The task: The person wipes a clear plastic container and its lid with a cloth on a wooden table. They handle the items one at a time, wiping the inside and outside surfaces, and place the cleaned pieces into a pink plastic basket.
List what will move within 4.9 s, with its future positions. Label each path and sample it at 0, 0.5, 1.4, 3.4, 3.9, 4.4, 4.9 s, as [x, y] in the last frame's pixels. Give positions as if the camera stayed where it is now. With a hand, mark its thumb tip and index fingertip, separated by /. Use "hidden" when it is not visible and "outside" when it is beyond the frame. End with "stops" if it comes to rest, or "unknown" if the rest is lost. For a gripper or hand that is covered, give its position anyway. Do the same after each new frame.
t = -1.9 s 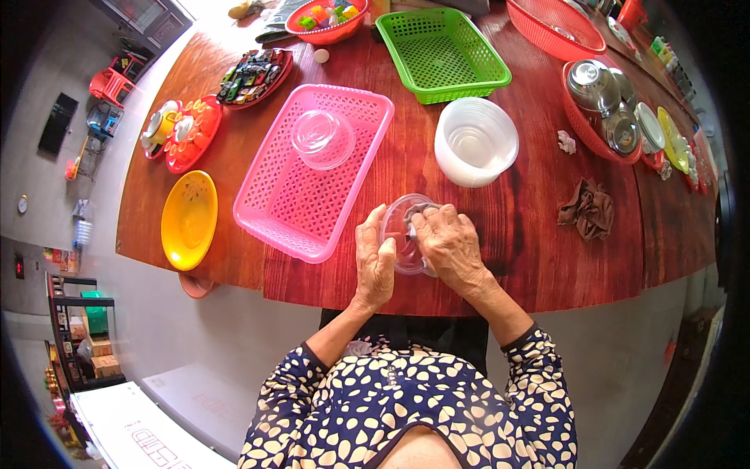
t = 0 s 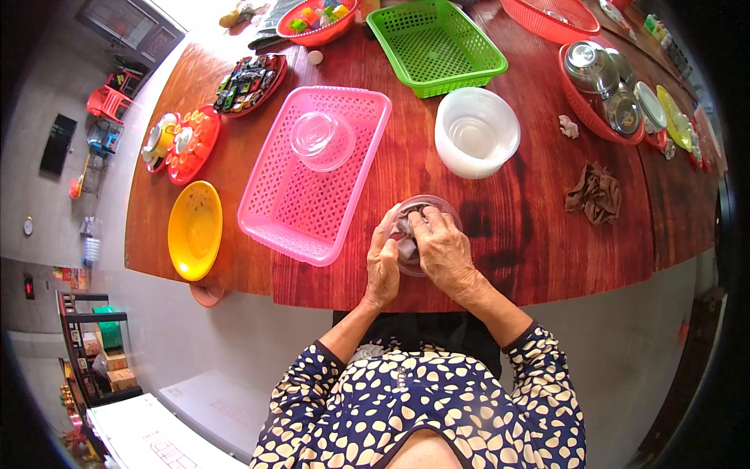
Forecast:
clear plastic container: [424, 236] [423, 235] [414, 231] [419, 253] [404, 239] [404, 242] [400, 236]
grey wiping cloth: [409, 236] [413, 232] [407, 248] [416, 219] [424, 225] [409, 210] [414, 260]
left hand: [389, 240]/[392, 210] [391, 239]/[396, 208] [381, 239]/[388, 201] [376, 217]/[419, 210] [389, 227]/[390, 199] [374, 220]/[402, 201] [377, 223]/[394, 200]
right hand: [414, 246]/[409, 222] [415, 252]/[417, 234] [403, 272]/[406, 252] [409, 243]/[398, 214] [426, 232]/[430, 200] [408, 224]/[412, 177] [423, 257]/[408, 228]

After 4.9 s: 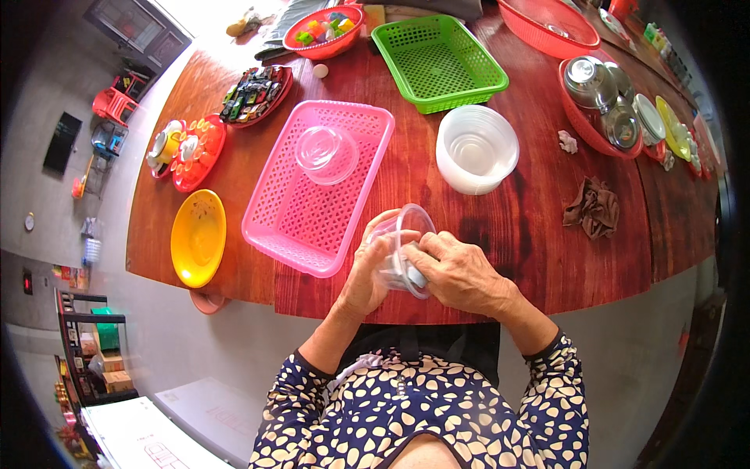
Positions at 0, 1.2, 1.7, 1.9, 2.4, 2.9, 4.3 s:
clear plastic container: [401, 250] [393, 244] [394, 257] [398, 262] [325, 257] [199, 298] [272, 243]
grey wiping cloth: [414, 273] [407, 284] [404, 295] [399, 296] [344, 270] [228, 325] [302, 182]
left hand: [379, 237]/[396, 214] [358, 234]/[381, 209] [375, 265]/[380, 211] [371, 256]/[387, 213] [305, 255]/[303, 216] [174, 318]/[186, 261] [309, 274]/[295, 265]
right hand: [423, 270]/[409, 241] [406, 301]/[399, 268] [398, 286]/[380, 279] [409, 298]/[383, 287] [336, 281]/[320, 267] [248, 326]/[207, 326] [299, 230]/[285, 194]

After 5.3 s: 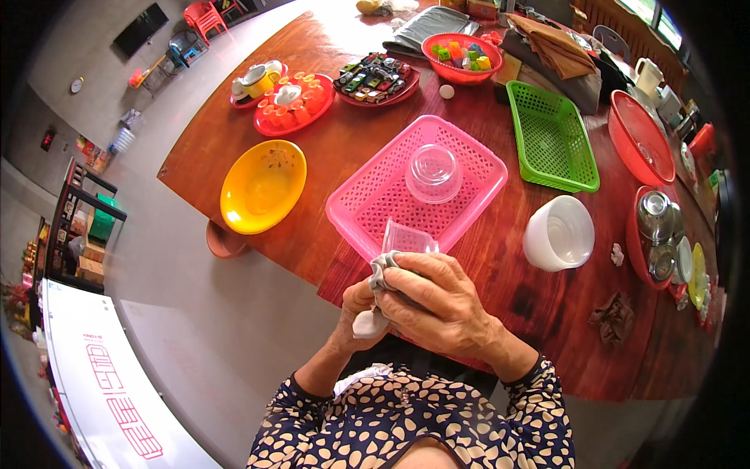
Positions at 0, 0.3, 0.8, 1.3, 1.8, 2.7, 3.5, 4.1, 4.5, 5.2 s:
clear plastic container: [408, 256] [405, 284] [408, 284] [421, 300] [431, 305] [432, 283] [432, 296] [403, 260] [404, 265] [420, 260]
grey wiping cloth: [379, 290] [400, 272] [405, 261] [433, 255] [438, 255] [441, 248] [446, 258] [431, 282] [439, 253] [418, 286]
left hand: [406, 304]/[407, 279] [417, 317]/[418, 302] [422, 313]/[415, 297] [425, 332]/[418, 333] [425, 348]/[431, 310] [434, 322]/[435, 315] [427, 339]/[427, 335] [390, 278]/[381, 270] [395, 286]/[385, 277] [404, 297]/[403, 282]
right hand: [397, 310]/[388, 294] [409, 280]/[403, 258] [415, 284]/[408, 267] [427, 260]/[430, 252] [434, 258]/[430, 243] [433, 242]/[433, 233] [442, 244]/[433, 243] [431, 288]/[439, 264] [441, 260]/[448, 233] [426, 304]/[429, 279]

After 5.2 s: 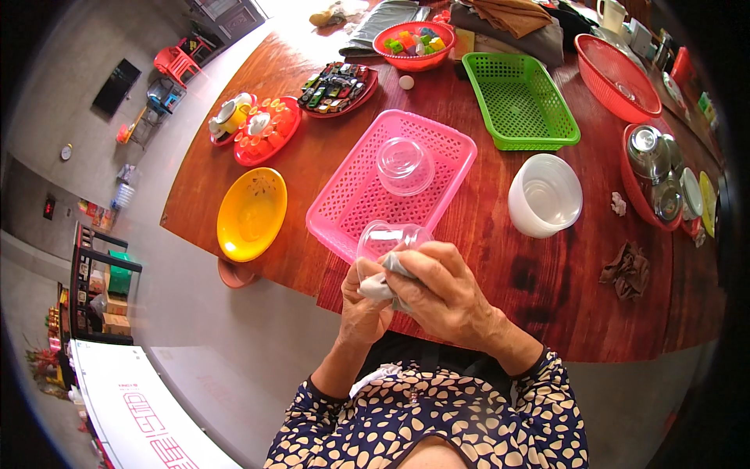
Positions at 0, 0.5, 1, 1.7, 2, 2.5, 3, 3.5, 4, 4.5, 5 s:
clear plastic container: [390, 254] [416, 282] [421, 291] [409, 284] [416, 290] [409, 291] [405, 288] [409, 291] [410, 304] [322, 268] [313, 260]
grey wiping cloth: [388, 280] [432, 239] [425, 248] [404, 258] [431, 250] [415, 282] [414, 263] [422, 268] [429, 257] [316, 290] [314, 239]
left hand: [381, 293]/[378, 279] [415, 320]/[410, 312] [421, 326]/[424, 319] [425, 316]/[428, 281] [432, 325]/[433, 299] [430, 329]/[431, 300] [426, 323]/[425, 298] [427, 333]/[426, 311] [399, 356]/[428, 309] [351, 295]/[332, 257] [346, 282]/[319, 243]
right hand: [402, 297]/[394, 271] [424, 243]/[418, 234] [416, 265]/[418, 249] [408, 284]/[403, 258] [429, 265]/[425, 244] [412, 293]/[412, 273] [408, 277]/[404, 245] [418, 279]/[408, 263] [422, 266]/[409, 253] [329, 292]/[309, 284] [317, 247]/[302, 233]

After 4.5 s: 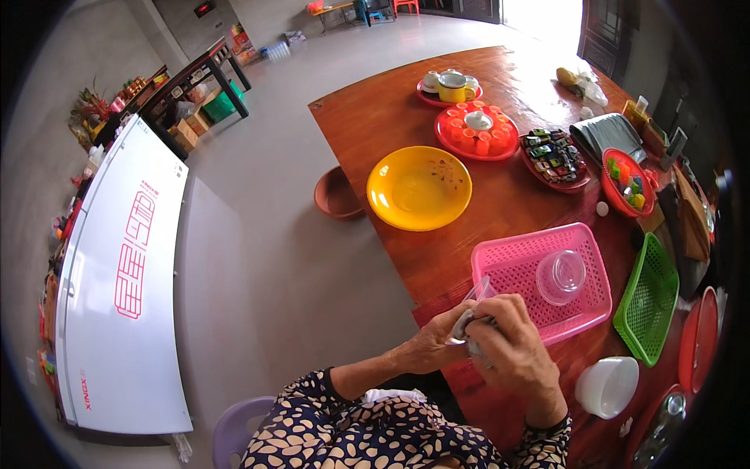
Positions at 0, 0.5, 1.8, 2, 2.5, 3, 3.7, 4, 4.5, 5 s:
clear plastic container: [478, 311] [469, 293] [483, 309] [491, 320] [494, 325] [495, 340] [500, 349] [518, 320] [514, 311] [509, 316]
grey wiping cloth: [473, 332] [492, 284] [478, 326] [505, 315] [499, 336] [519, 308] [534, 326] [546, 311] [552, 350] [528, 327]
left hand: [479, 349]/[494, 311] [478, 332]/[487, 286] [492, 349]/[501, 309] [495, 354]/[505, 325] [492, 373]/[503, 344] [480, 383]/[474, 369] [471, 396]/[472, 375] [488, 349]/[497, 326] [496, 324]/[498, 310] [499, 330]/[499, 319]
right hand: [479, 341]/[478, 325] [487, 290]/[489, 271] [481, 336]/[478, 322] [506, 318]/[505, 304] [500, 340]/[504, 324] [518, 308]/[515, 298] [534, 322]/[532, 309] [547, 306]/[549, 295] [547, 343]/[564, 332] [517, 349]/[531, 324]

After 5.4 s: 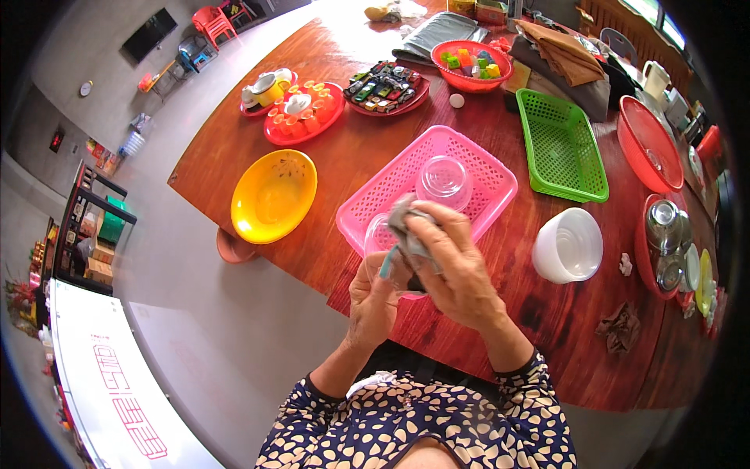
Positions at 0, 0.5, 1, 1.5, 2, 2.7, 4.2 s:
clear plastic container: [394, 252] [400, 247] [416, 274] [402, 245] [411, 242] [454, 241] [466, 183]
grey wiping cloth: [409, 238] [386, 281] [443, 240] [441, 256] [427, 320] [472, 301] [577, 309]
left hand: [391, 270]/[392, 257] [363, 255]/[398, 248] [370, 286]/[406, 283] [365, 253]/[386, 236] [381, 252]/[407, 240] [444, 264]/[426, 210] [549, 217]/[530, 217]
right hand: [421, 260]/[416, 224] [402, 301]/[392, 279] [443, 230]/[428, 225] [443, 259]/[449, 236] [438, 327]/[431, 303] [462, 281]/[485, 229] [593, 283]/[588, 289]

